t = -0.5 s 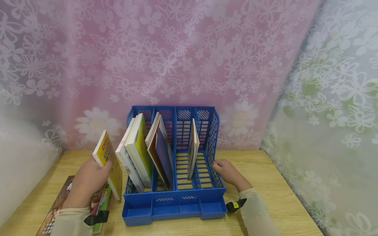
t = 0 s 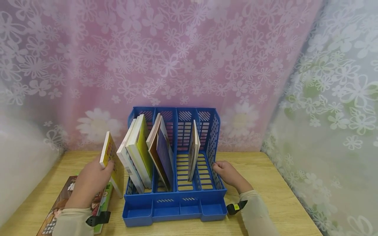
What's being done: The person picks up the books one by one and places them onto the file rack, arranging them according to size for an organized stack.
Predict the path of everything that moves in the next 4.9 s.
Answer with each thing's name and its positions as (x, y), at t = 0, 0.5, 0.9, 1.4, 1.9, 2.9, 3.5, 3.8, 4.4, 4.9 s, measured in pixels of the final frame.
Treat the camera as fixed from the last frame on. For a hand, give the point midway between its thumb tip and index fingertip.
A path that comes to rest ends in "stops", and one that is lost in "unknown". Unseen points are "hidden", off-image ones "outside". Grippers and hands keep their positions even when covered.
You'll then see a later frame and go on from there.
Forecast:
yellow paperback book: (112, 162) (106, 153) (97, 143) (83, 135) (65, 136) (170, 145) (188, 144) (193, 148) stops
left hand: (115, 155) (107, 151) (98, 145) (87, 139) (70, 146) (171, 156) (192, 148) (198, 151) (200, 151) (202, 152)

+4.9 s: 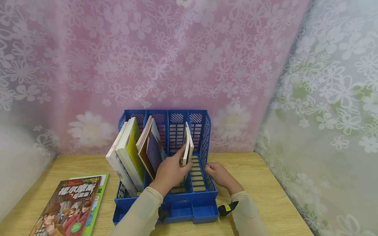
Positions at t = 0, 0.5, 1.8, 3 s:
yellow paperback book: (187, 149) (189, 147) (164, 153) (164, 153)
left hand: (193, 153) (194, 156) (184, 167) (127, 177)

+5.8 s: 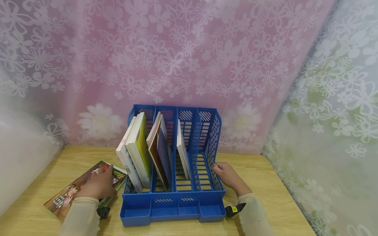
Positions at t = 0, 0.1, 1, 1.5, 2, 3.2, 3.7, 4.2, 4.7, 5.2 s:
dark red illustrated book: (84, 191) (85, 190) (87, 189) (88, 189) (85, 185) (104, 159) (111, 159) stops

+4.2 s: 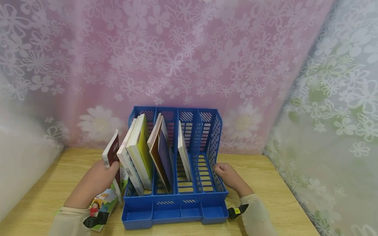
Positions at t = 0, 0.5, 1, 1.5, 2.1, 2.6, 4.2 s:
dark red illustrated book: (114, 163) (116, 162) (114, 161) (114, 160) (108, 157) (83, 141) (139, 158)
left hand: (124, 166) (125, 166) (124, 164) (124, 163) (113, 158) (88, 142) (141, 166)

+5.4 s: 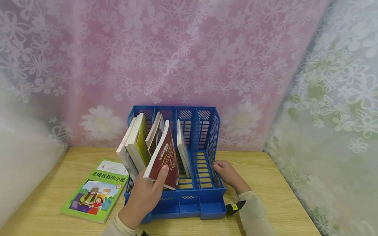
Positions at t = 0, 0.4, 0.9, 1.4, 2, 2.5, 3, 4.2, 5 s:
dark red illustrated book: (165, 157) (167, 157) (173, 152) (185, 148) (191, 145) (191, 146) (193, 148) (190, 145) (189, 148)
left hand: (173, 163) (175, 165) (181, 157) (191, 146) (197, 144) (197, 146) (199, 154) (196, 152) (167, 186)

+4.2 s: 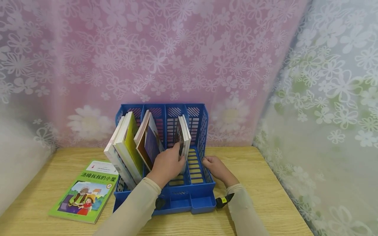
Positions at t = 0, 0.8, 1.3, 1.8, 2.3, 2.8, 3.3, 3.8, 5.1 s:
left hand: (186, 149) (156, 183) (122, 181) (126, 170) (126, 171) (124, 175) (107, 180) (112, 182) (113, 192)

